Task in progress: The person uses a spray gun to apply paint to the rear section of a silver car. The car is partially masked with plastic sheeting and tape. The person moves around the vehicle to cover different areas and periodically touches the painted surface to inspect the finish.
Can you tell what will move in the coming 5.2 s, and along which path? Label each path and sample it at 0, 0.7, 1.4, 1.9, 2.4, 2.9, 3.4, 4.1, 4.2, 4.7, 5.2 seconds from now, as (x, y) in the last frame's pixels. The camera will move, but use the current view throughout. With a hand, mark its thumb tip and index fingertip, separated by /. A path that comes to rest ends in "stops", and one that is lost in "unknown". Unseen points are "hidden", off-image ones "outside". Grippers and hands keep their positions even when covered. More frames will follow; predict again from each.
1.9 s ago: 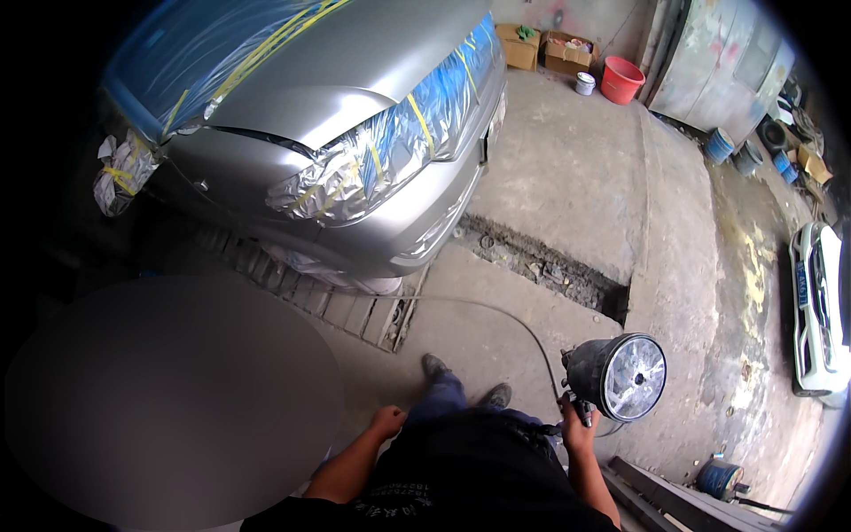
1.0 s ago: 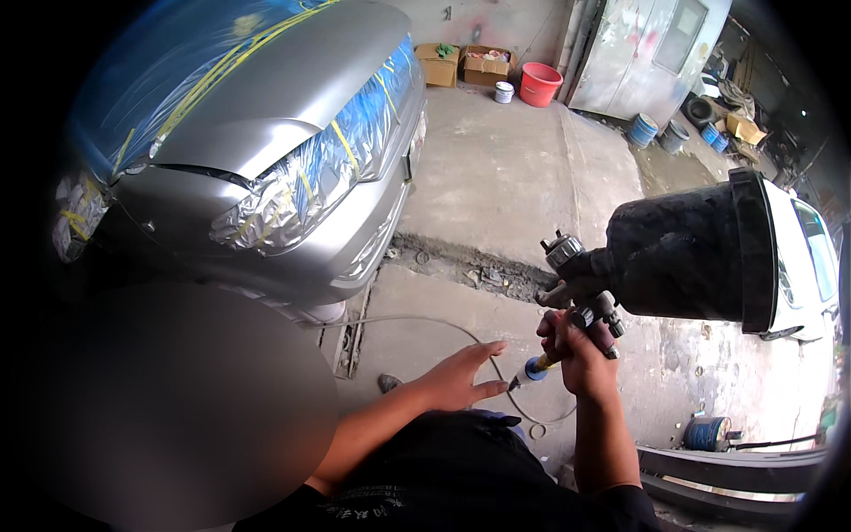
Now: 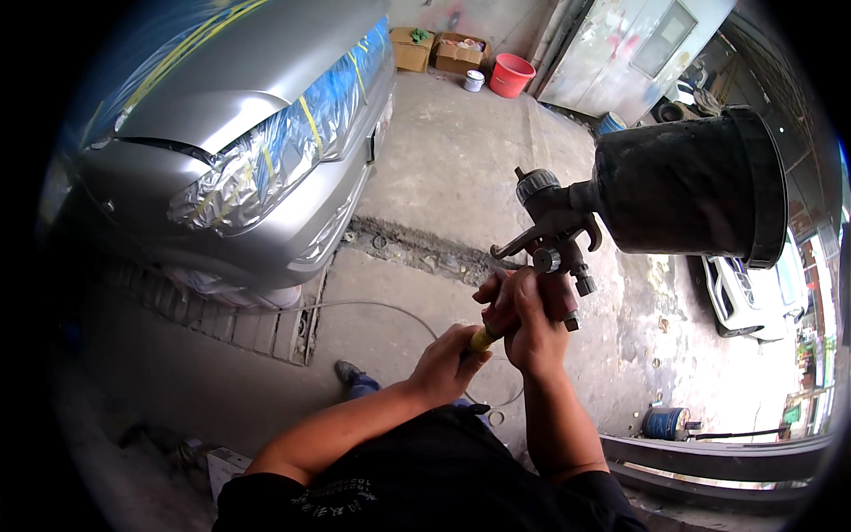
spray gun with black paint cup and air hose: (638, 202) (622, 141) (654, 169) (632, 173) (633, 155) (641, 195) (598, 219) (497, 274) (486, 276) (480, 262) (406, 184)
left hand: (485, 354)/(483, 335) (485, 347)/(485, 319) (491, 336)/(493, 304) (483, 355)/(479, 341) (483, 347)/(479, 331) (488, 348)/(485, 325) (469, 367)/(463, 329) (351, 368)/(349, 377) (343, 366)/(340, 376) (319, 391)/(314, 389) (283, 370)/(301, 389)
right hand: (522, 277)/(501, 288) (470, 337)/(469, 293) (470, 329)/(469, 307) (509, 334)/(494, 271) (496, 328)/(519, 270) (505, 282)/(524, 253) (513, 293)/(502, 304) (471, 354)/(467, 362) (465, 358)/(460, 348) (449, 343)/(446, 360) (349, 281)/(356, 263)

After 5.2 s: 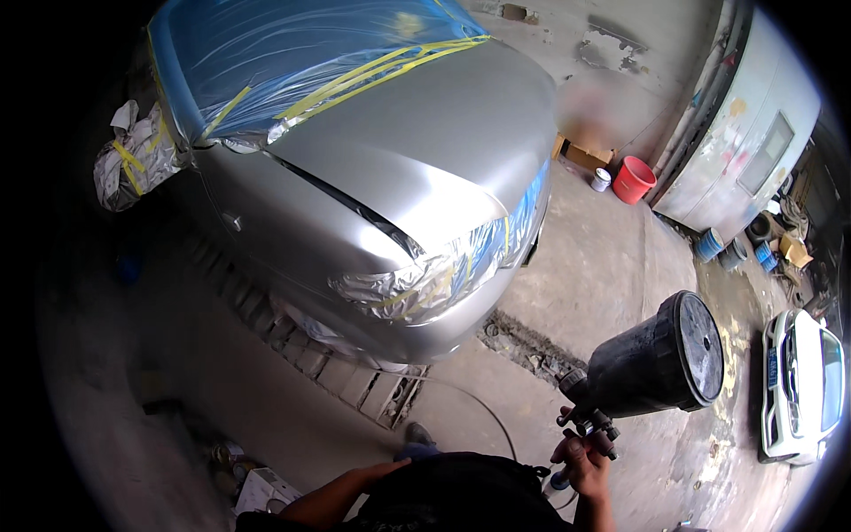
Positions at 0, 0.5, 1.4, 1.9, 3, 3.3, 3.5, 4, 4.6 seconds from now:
spray gun with black paint cup and air hose: (636, 372) (627, 326) (626, 300) (616, 304) (612, 297) (612, 291) (611, 294) stops
left hand: (409, 459)/(416, 476) (388, 301)/(399, 318) (441, 225)/(474, 231) (457, 248)/(447, 210) (459, 252)/(447, 202) (472, 253)/(446, 204) (452, 247)/(431, 199) (447, 238)/(435, 198) (444, 239)/(430, 197)
right hand: (572, 444)/(568, 422) (573, 401)/(564, 379) (594, 368)/(585, 384) (580, 370)/(573, 387) (580, 364)/(574, 377) stops

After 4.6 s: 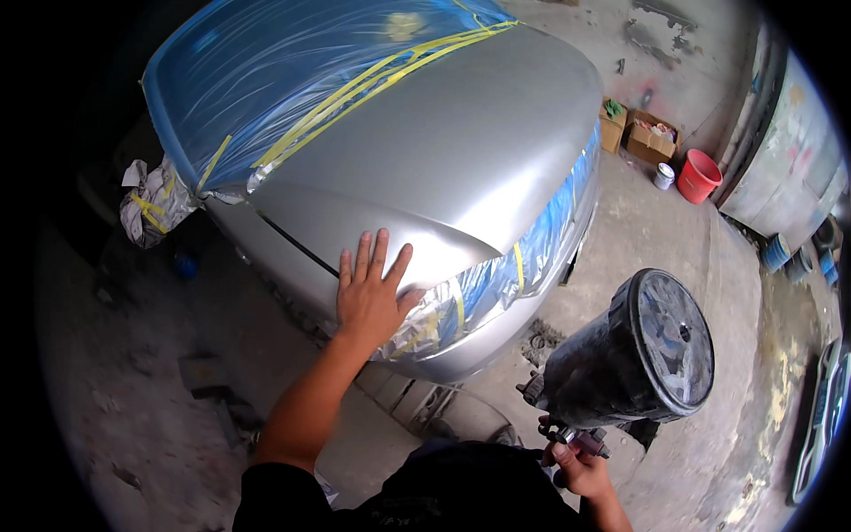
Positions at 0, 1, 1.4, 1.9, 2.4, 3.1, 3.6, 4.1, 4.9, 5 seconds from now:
spray gun with black paint cup and air hose: (612, 367) (629, 364) (624, 363) (617, 366) (591, 360) (534, 396) (556, 386) (590, 377) (639, 374) (641, 373)
left hand: (420, 289)/(403, 243) (457, 294)/(437, 239) (472, 288)/(444, 239) (366, 241)/(335, 203) (430, 293)/(405, 238) unknown
right hand: (555, 445)/(551, 458) (564, 442)/(560, 430) (558, 442)/(557, 445) (557, 444)/(552, 442) (528, 443)/(524, 432) (458, 460)/(460, 457) (473, 457)/(477, 439) (504, 450)/(510, 427) (560, 443)/(563, 420) (563, 443)/(565, 420)

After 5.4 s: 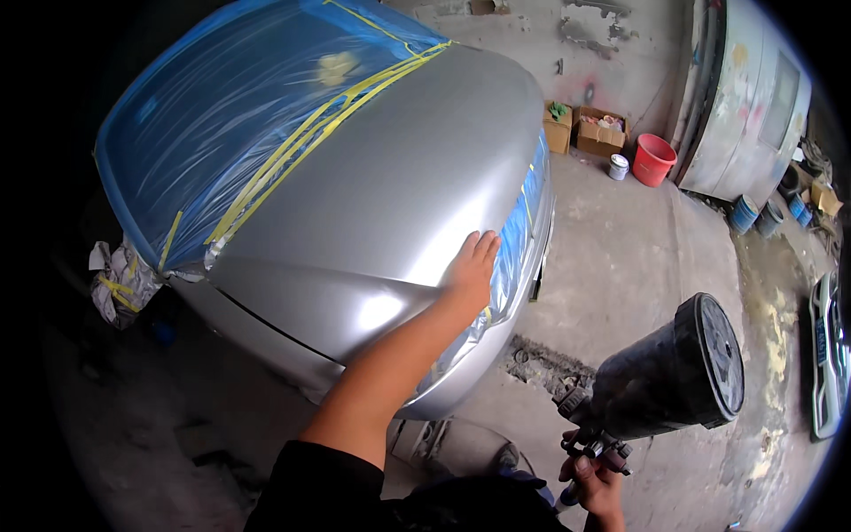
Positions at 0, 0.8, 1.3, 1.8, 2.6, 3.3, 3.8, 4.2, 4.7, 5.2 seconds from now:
spray gun with black paint cup and air hose: (646, 386) (628, 378) (607, 386) (597, 394) (600, 382) (601, 378) (598, 383) (596, 378) (568, 403) (494, 478)
left hand: (489, 286)/(494, 247) (504, 367)/(505, 356) (338, 331)/(393, 330) (403, 374)/(408, 367) (433, 321)/(387, 279) (456, 344)/(436, 294) (313, 296)/(267, 272) (392, 334)/(356, 291) (311, 285)/(270, 255) (263, 286)/(231, 260)
right hand: (579, 460)/(578, 437) (575, 456)/(568, 461) (558, 468)/(552, 477) (553, 475)/(550, 485) (556, 469)/(551, 481) (555, 463)/(547, 465) (556, 467)/(553, 476) (550, 465)/(544, 463) (503, 486)/(505, 459) (419, 524)/(431, 504)

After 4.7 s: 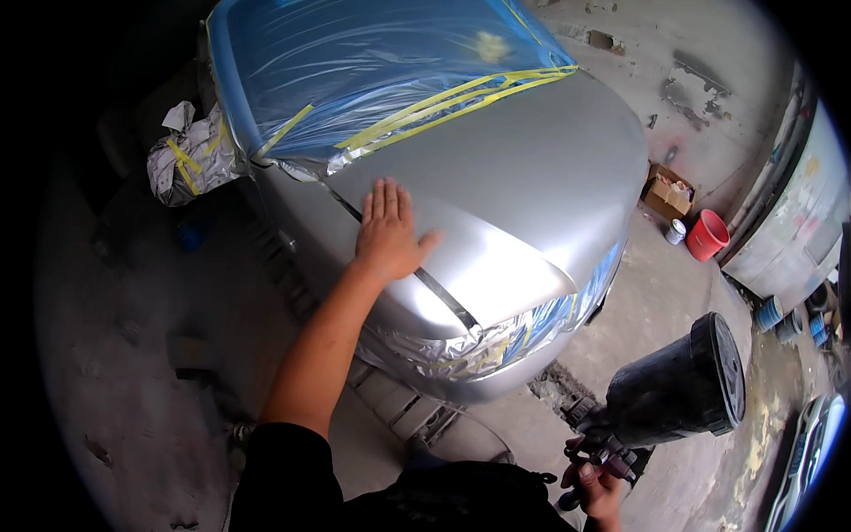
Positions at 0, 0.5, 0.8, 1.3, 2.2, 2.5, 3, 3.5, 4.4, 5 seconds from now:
spray gun with black paint cup and air hose: (654, 399) (584, 456) (582, 473) (572, 474) (518, 501) (535, 502) (539, 509) (529, 501) (503, 472) (495, 463)
left hand: (440, 231)/(401, 186) (385, 213)/(351, 173) (442, 229)/(411, 179) (383, 287)/(366, 232) (335, 236)/(323, 190) (407, 302)/(387, 242) (444, 370)/(471, 338) (325, 226)/(316, 189) (279, 185)/(265, 181) unknown
right hand: (584, 466)/(582, 445) (484, 500)/(494, 481) (483, 511)/(491, 491) (482, 519)/(493, 494) (420, 514)/(443, 492) (435, 517)/(453, 499) (442, 523)/(457, 505) (431, 519)/(449, 500) (408, 492)/(433, 474) (403, 484)/(423, 472)

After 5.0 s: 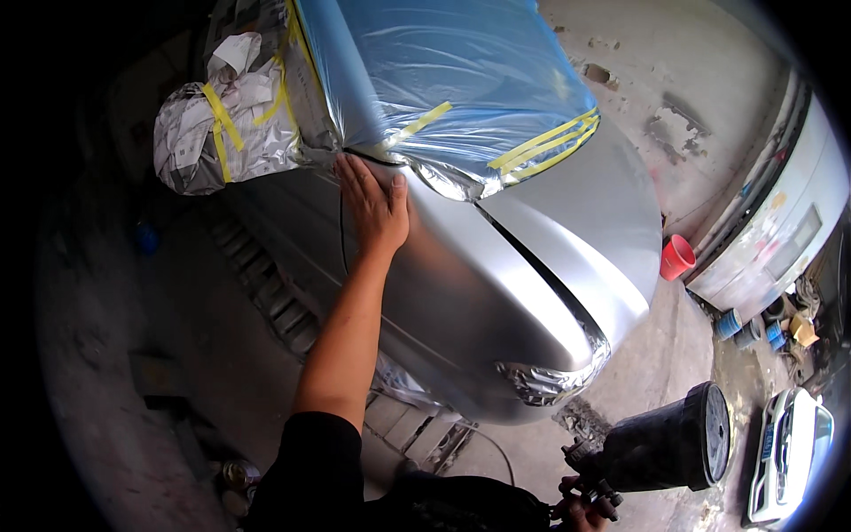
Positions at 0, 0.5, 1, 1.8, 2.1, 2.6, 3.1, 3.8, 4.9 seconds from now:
spray gun with black paint cup and air hose: (646, 452) (644, 443) (646, 448) (645, 453) (643, 454) (633, 445) (634, 459) (640, 472) (645, 457)
right hand: (572, 500)/(571, 486) (570, 497)/(570, 482) (578, 497)/(575, 485) (577, 503)/(573, 489) (575, 505)/(571, 490) (568, 501)/(563, 486) (566, 508)/(562, 499) (573, 518)/(571, 508) (579, 511)/(575, 497)

